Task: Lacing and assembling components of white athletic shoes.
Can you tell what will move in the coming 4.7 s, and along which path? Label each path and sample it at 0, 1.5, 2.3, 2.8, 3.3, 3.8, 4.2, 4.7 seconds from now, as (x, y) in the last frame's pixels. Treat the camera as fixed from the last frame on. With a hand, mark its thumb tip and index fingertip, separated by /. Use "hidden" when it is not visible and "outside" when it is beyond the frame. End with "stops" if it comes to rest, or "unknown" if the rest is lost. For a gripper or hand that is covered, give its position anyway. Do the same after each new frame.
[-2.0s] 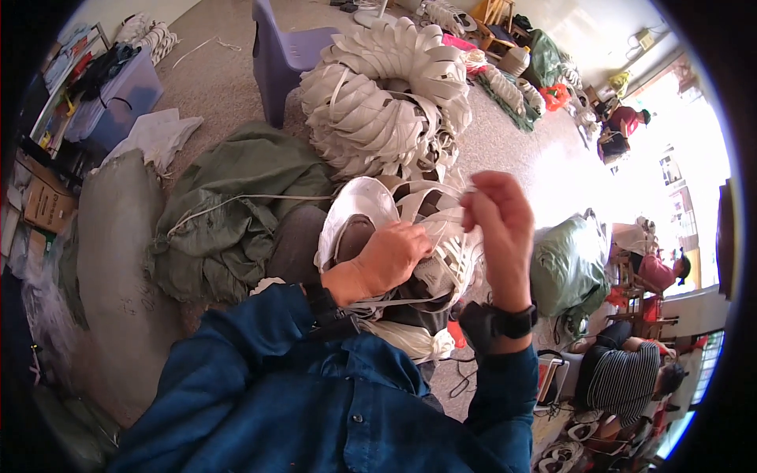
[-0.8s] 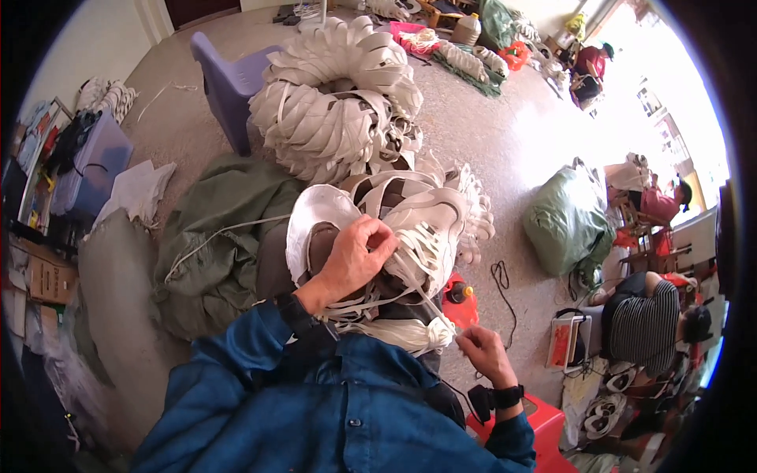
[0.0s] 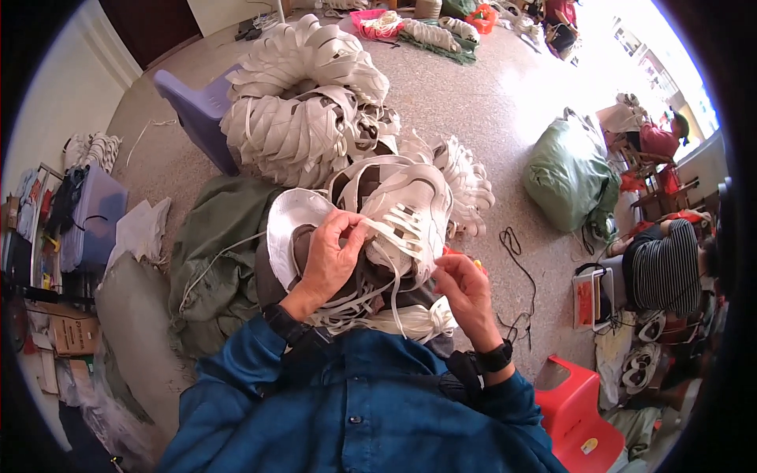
white shoe upper with brown tongue: (406, 231) (393, 228) (392, 240) (323, 230) (288, 237) (290, 234) (295, 248) (300, 245)
white shoe upper with brown tongue: hidden hidden hidden (399, 204) (394, 219) (398, 214) (395, 220) (396, 224)
flat white shoelace: (394, 240) (397, 238) (367, 248) (367, 248) hidden hidden hidden hidden
left hand: (364, 224)/(366, 220) (355, 225)/(355, 227) (338, 307)/(342, 294) (368, 315)/(379, 298) (279, 273)/(276, 264) (362, 247)/(355, 233) (351, 268)/(354, 258) (316, 185)/(317, 180)
right hand: (437, 272)/(433, 268) (428, 258)/(429, 256) (427, 260)/(416, 251) (353, 250)/(344, 248) (405, 269)/(409, 245) (418, 257)/(427, 237) (418, 275)/(425, 254) (419, 275)/(425, 251)

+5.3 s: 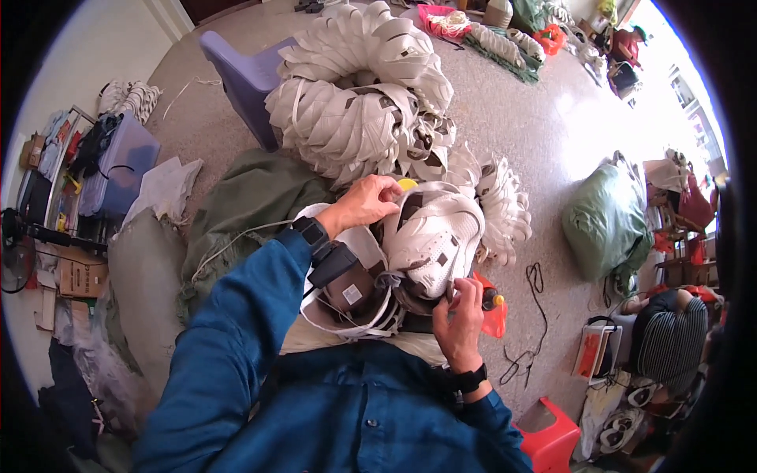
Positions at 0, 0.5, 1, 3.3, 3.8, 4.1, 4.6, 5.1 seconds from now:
flat white shoelace: hidden hidden hidden (499, 338) (449, 298) (454, 295) (454, 275) (456, 273)
left hand: (393, 207)/(395, 193) (406, 230)/(410, 203) (401, 260)/(416, 237) (284, 340)/(272, 336) (458, 275)/(442, 262) (448, 289)/(450, 271) (446, 291)/(452, 269) (454, 292)/(457, 275)
right hand: (446, 304)/(457, 282) (453, 314)/(462, 291) (448, 304)/(461, 285) (597, 327)/(589, 337) (465, 278)/(460, 272) (467, 277)/(461, 279) (464, 274)/(466, 273) (466, 269)/(467, 272)

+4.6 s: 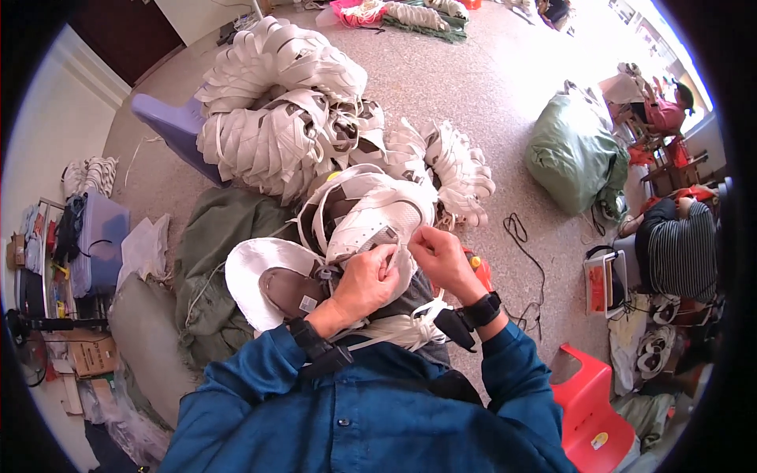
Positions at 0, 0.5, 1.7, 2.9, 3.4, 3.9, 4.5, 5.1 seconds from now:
flat white shoelace: (402, 251) (401, 248) (383, 282) (426, 284) (408, 262) (399, 242) (402, 243) (395, 246)
left hand: (396, 268)/(397, 245) (402, 267)/(402, 249) (358, 248)/(375, 245) (366, 283)/(369, 283) (369, 251)/(369, 246) (390, 235)/(389, 224) (382, 214)/(381, 184) (370, 241)/(408, 215)
right hand: (411, 247)/(414, 245) (409, 241)/(414, 243) (414, 255)/(403, 248) (454, 275)/(458, 272) (454, 264)/(454, 259) (408, 242)/(404, 245) (407, 242)/(404, 242) (401, 245)/(401, 249)

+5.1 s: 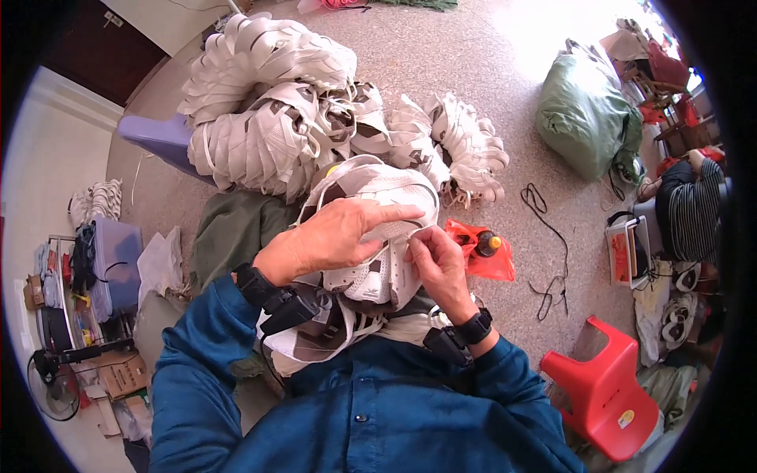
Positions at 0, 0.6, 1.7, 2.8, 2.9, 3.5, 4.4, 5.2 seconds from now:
flat white shoelace: (406, 242) (387, 249) (388, 250) (386, 231) (386, 230) (354, 230) (436, 216) (420, 235)
left hand: (376, 244)/(415, 211) (375, 235)/(394, 220) (393, 243)/(400, 222) (385, 218)/(403, 214) (385, 217)/(403, 213) (366, 231)/(364, 226) (328, 223)/(335, 223) (396, 209)/(387, 213)
right hand: (412, 241)/(412, 245) (411, 247)/(408, 249) (406, 248)/(405, 251) (396, 237)/(396, 229) (394, 235)/(394, 227) (342, 156)/(342, 147) (550, 193)/(535, 190) (489, 263)/(490, 259)

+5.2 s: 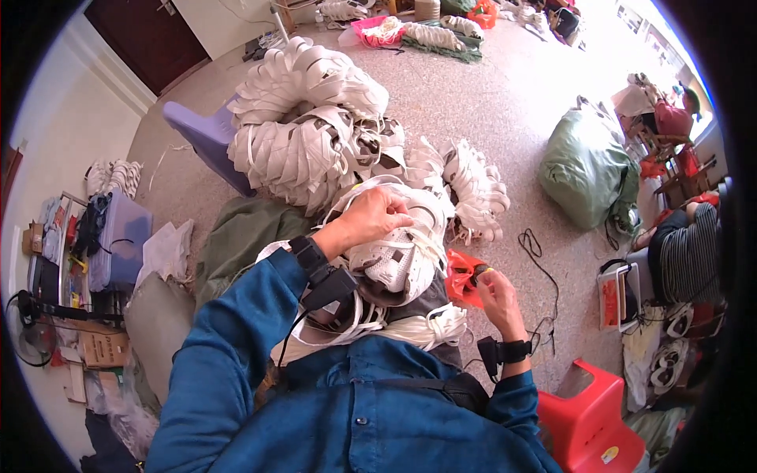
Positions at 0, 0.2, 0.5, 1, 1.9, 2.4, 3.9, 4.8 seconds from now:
white shoe upper with brown tongue: (400, 246) (402, 247) (402, 245) (398, 242) (401, 246) (397, 245) (401, 245) (383, 252)
flat white shoelace: (426, 248) (426, 249) (427, 248) (404, 238) (416, 242) (391, 242) (405, 238) (372, 257)
left hand: (409, 220)/(401, 224) (406, 220)/(399, 224) (401, 221)/(400, 224) (396, 224)/(396, 221) (391, 246)/(388, 237) (386, 235)/(384, 233) (394, 260)/(395, 251) (365, 264)/(373, 245)
right hand: (482, 282)/(483, 279) (478, 279)/(480, 275) (469, 281)/(470, 277) (414, 258)/(410, 241) (400, 273)/(398, 257) (392, 246)/(399, 245) (424, 234)/(422, 226) (383, 262)/(380, 257)

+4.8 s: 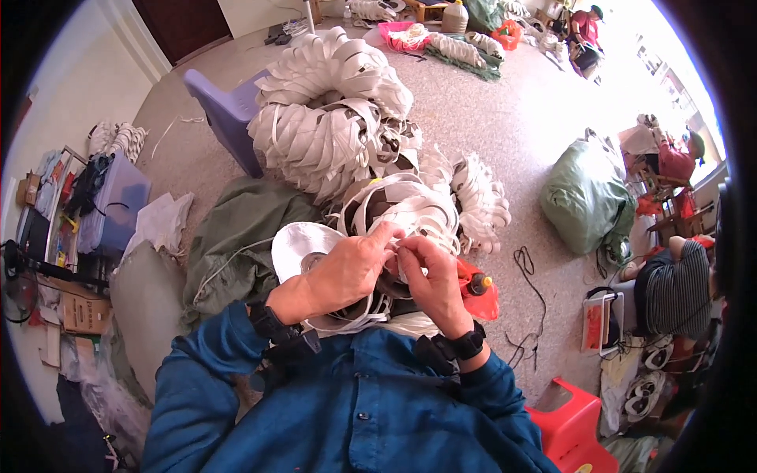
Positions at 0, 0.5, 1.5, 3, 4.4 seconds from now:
flat white shoelace: (396, 246) (407, 256) (469, 292) (393, 281) (441, 266)
left hand: (390, 251)/(400, 234) (403, 250)/(406, 237) (427, 314)/(432, 300) (382, 347)/(377, 369) (422, 288)/(414, 290)
right hand: (405, 252)/(402, 247) (423, 260)/(423, 249) (542, 260)/(533, 266) (442, 253)/(441, 247) (489, 248)/(482, 245)

